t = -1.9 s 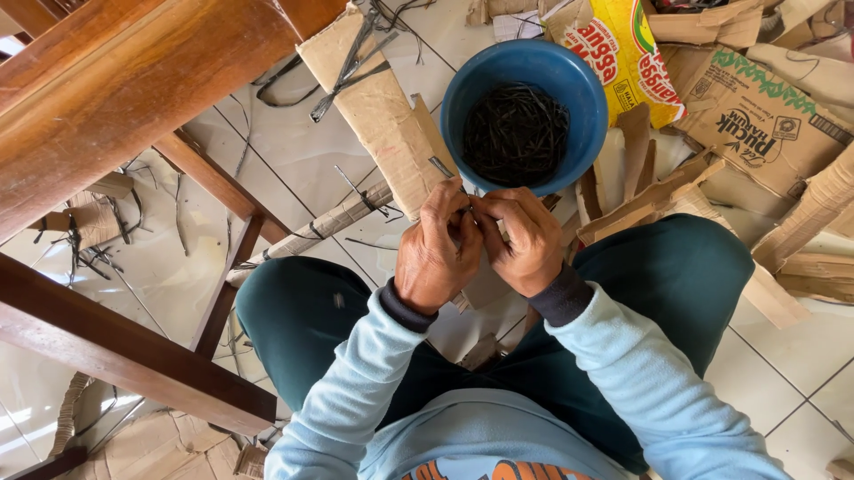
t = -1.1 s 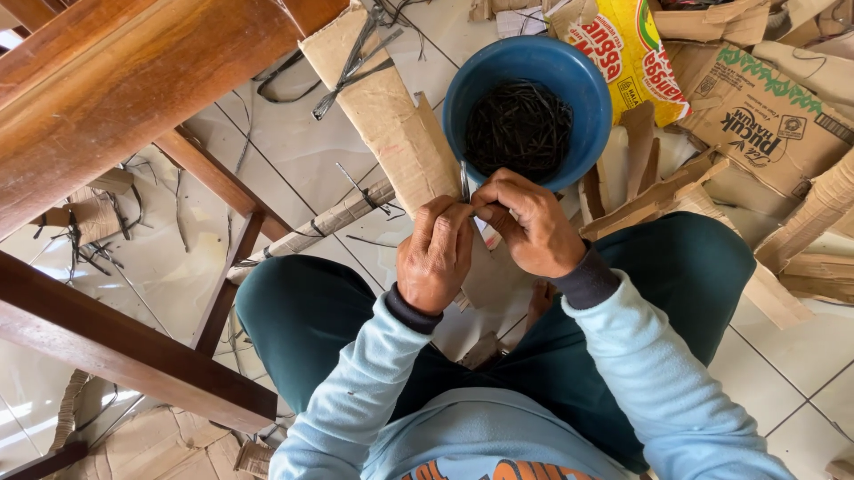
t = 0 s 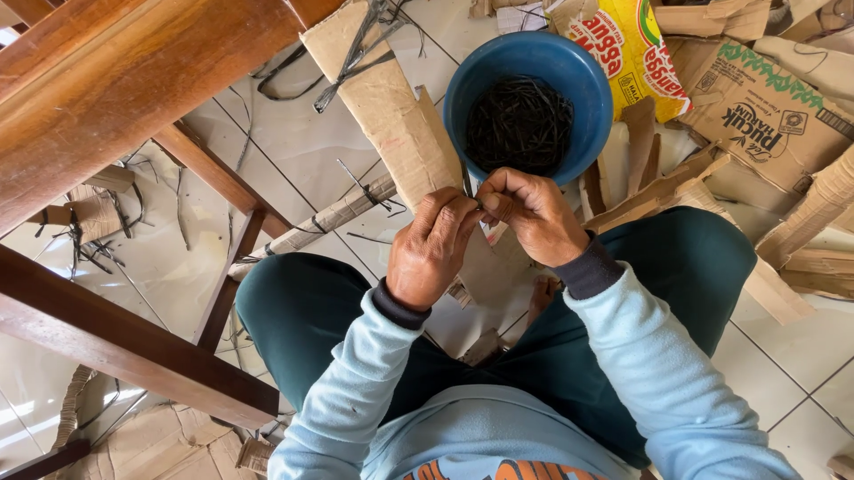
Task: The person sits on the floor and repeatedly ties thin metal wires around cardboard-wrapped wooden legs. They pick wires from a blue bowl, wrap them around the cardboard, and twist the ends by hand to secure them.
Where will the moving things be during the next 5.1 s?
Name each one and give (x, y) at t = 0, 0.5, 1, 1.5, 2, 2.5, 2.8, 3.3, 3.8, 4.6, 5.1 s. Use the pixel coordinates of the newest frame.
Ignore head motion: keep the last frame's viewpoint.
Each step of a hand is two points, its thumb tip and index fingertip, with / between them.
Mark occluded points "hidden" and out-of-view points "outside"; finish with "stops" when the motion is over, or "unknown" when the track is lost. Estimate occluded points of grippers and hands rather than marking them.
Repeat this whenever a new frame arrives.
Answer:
black tie string: (471, 200) (476, 204) (475, 204) (471, 202) (466, 208) (462, 215) stops
left hand: (475, 208)/(476, 203) (472, 208)/(474, 206) (470, 211)/(471, 211) (466, 216)/(464, 216) (459, 224)/(457, 229) (425, 212)/(424, 216) (271, 138)/(286, 154) (315, 158)/(318, 169) (240, 133)/(246, 144) (690, 261)/(695, 268) (720, 418)/(722, 413)
right hand: (482, 195)/(479, 204) (481, 195)/(478, 205) (479, 195)/(478, 204) (482, 191)/(482, 198) (474, 179)/(476, 191) (499, 155)/(488, 138) (402, 318)/(394, 280) (310, 332)/(325, 348) (434, 473)/(403, 453) (615, 36)/(613, 32) (687, 44)/(677, 27)

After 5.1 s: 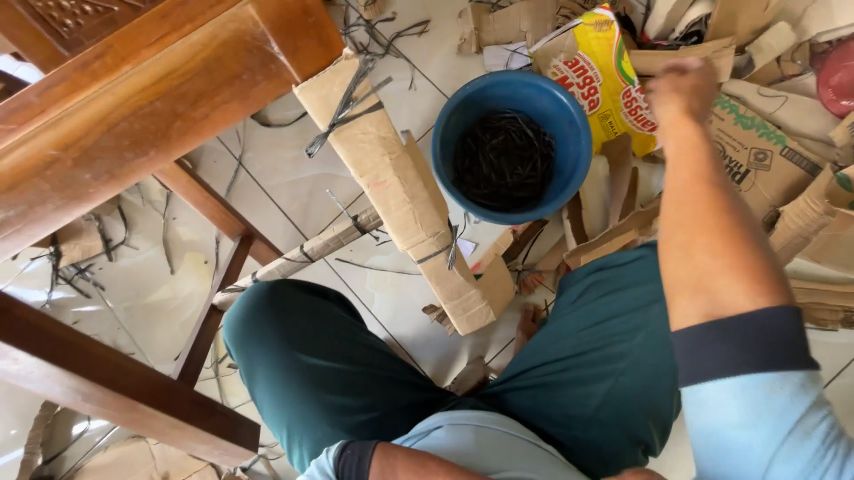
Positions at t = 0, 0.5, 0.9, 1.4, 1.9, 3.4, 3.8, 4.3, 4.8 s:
black tie string: hidden (523, 128) (526, 126) (545, 80) (539, 68) (337, 187) (369, 187) (448, 185) (444, 156)
left hand: (690, 449)/(692, 444) (450, 242)/(457, 246) (397, 228)/(407, 231) (348, 229)/(365, 232) (341, 219)/(358, 220) (268, 191)/(290, 192) (313, 224)/(342, 230) (438, 191)/(436, 197) (391, 212)/(400, 168)
right hand: (657, 87)/(647, 72) (532, 138)/(522, 139) (529, 123)/(524, 123) (571, 74)/(562, 67) (555, 46)/(551, 41) (428, 147)/(435, 162) (454, 167)/(453, 172) (410, 222)/(419, 228) (417, 182)/(406, 199)

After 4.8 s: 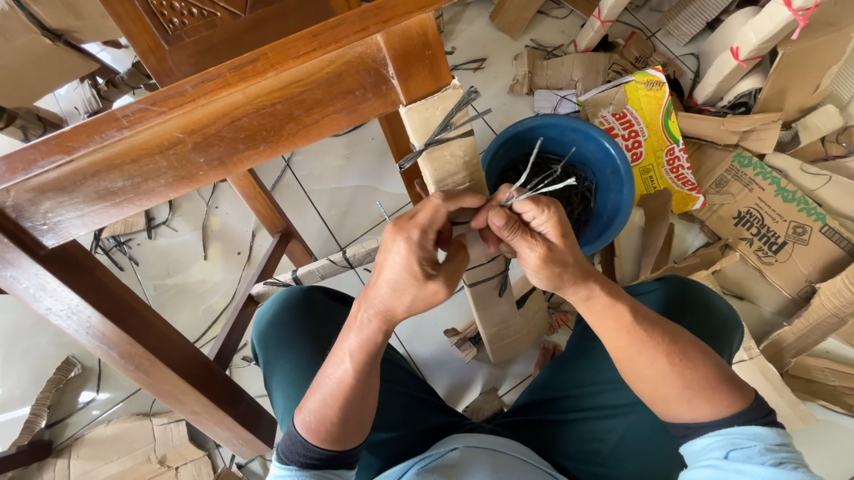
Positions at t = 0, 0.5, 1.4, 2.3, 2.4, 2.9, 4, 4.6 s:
black tie string: (520, 191) (512, 209) (484, 203) (466, 196) (460, 194) (465, 208) (468, 207) (461, 215)
left hand: (463, 236)/(483, 196) (484, 216)/(487, 209) (484, 211)/(478, 228) (473, 203)/(470, 228) (469, 201)/(471, 217) (450, 209)/(449, 188) (460, 224)/(465, 221) (444, 223)/(442, 230)
right hand: (488, 210)/(473, 225) (505, 211)/(488, 205) (507, 200)/(488, 171) (484, 210)/(491, 180) (483, 209)/(483, 188) (487, 218)/(494, 231) (479, 206)/(486, 219) (482, 201)/(490, 208)

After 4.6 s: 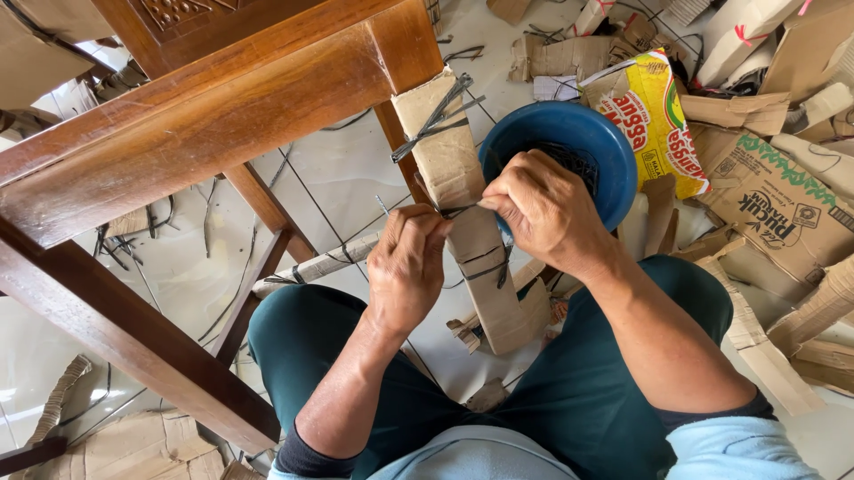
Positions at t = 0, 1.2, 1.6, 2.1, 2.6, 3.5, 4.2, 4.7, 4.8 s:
black tie string: (459, 209) (471, 205) (509, 169) (498, 180) (511, 161) (509, 188) (514, 209) (516, 194) (515, 185)
left hand: (442, 218)/(440, 225) (433, 220)/(442, 237) (514, 191)/(513, 206) (488, 170)/(496, 189) (490, 197)/(484, 148) (476, 189)/(511, 170) (505, 208)/(510, 206) (504, 194)/(501, 203) (504, 190)/(501, 198)
right hand: (480, 194)/(488, 201) (528, 148)/(522, 180) (523, 140)/(515, 171) (507, 152)/(499, 171) (506, 168)/(499, 185) (528, 151)/(515, 163) (527, 150)/(509, 156) (500, 145)/(484, 152) (510, 145)/(494, 151)

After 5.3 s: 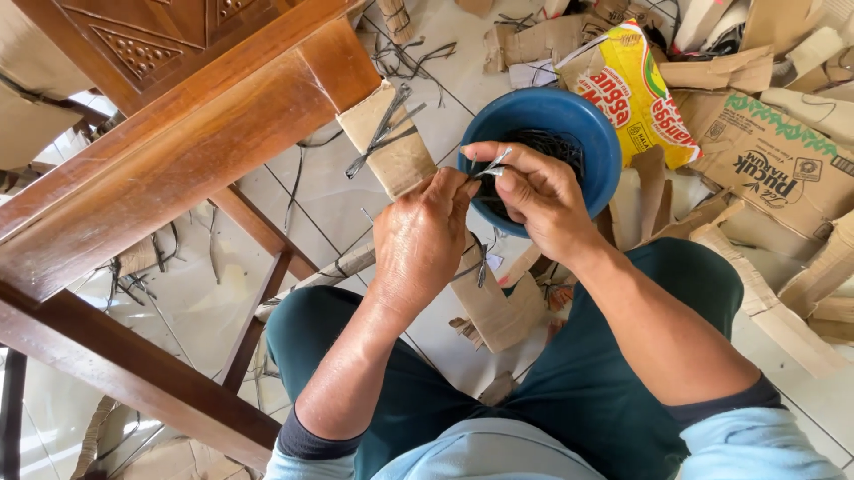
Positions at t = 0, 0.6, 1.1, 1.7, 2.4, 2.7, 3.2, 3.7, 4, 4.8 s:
black tie string: (486, 171) (485, 181) (500, 187) (479, 174) (485, 187) (480, 169) (444, 176) (449, 172) (446, 184) (450, 189)
left hand: (467, 185)/(460, 196) (465, 191)/(466, 191) (472, 195)/(476, 200) (450, 190)/(457, 183) (462, 194)/(470, 192) (455, 197)/(458, 179) (450, 208)/(434, 171) (451, 210)/(439, 181) (450, 209)/(440, 188) (446, 206)/(445, 194)
right hand: (497, 171)/(477, 151) (499, 141)/(486, 159) (551, 142)/(539, 146) (492, 197)/(476, 217) (481, 184)/(474, 191) (475, 165)/(476, 167) (461, 185)/(455, 177) (463, 181)/(466, 172) (461, 194)/(451, 184) (463, 190)/(459, 193)

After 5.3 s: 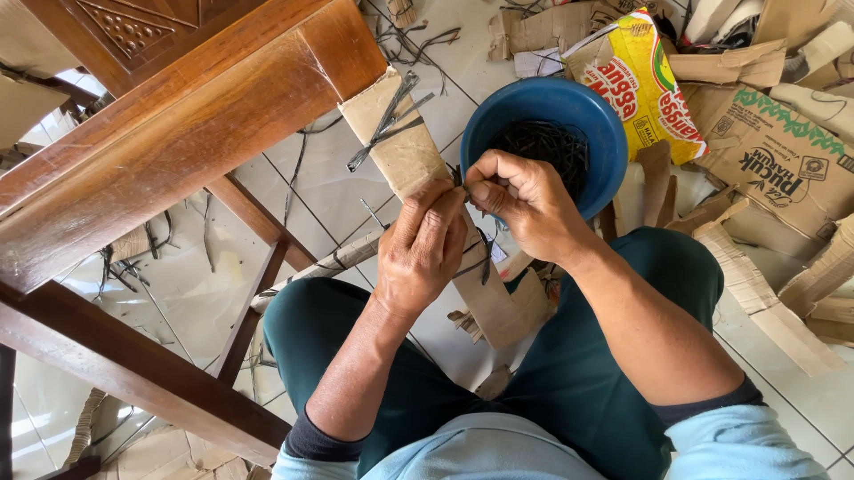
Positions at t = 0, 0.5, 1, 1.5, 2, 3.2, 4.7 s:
black tie string: (482, 263) (482, 263) (482, 263) (482, 263) (482, 263) (450, 272) (498, 204)
black tie string: (460, 187) (462, 191) (459, 187) (448, 198) (439, 204) (445, 193) (495, 127)
wooden chair with cardboard-wrapped leg: (219, 161) (219, 161) (219, 161) (219, 161) (194, 186) (268, 242) (280, 227)
left hand: (451, 201)/(465, 194) (455, 200)/(459, 197) (445, 206)/(450, 203) (416, 218)/(408, 207) (209, 362)/(137, 399) (226, 371)/(196, 379) (274, 343)/(245, 354)
right hand: (471, 186)/(466, 193) (471, 185)/(467, 189) (475, 168)/(474, 174) (468, 177)/(460, 167) (427, 257)/(449, 169) (422, 242)/(441, 172) (481, 165)/(489, 104)

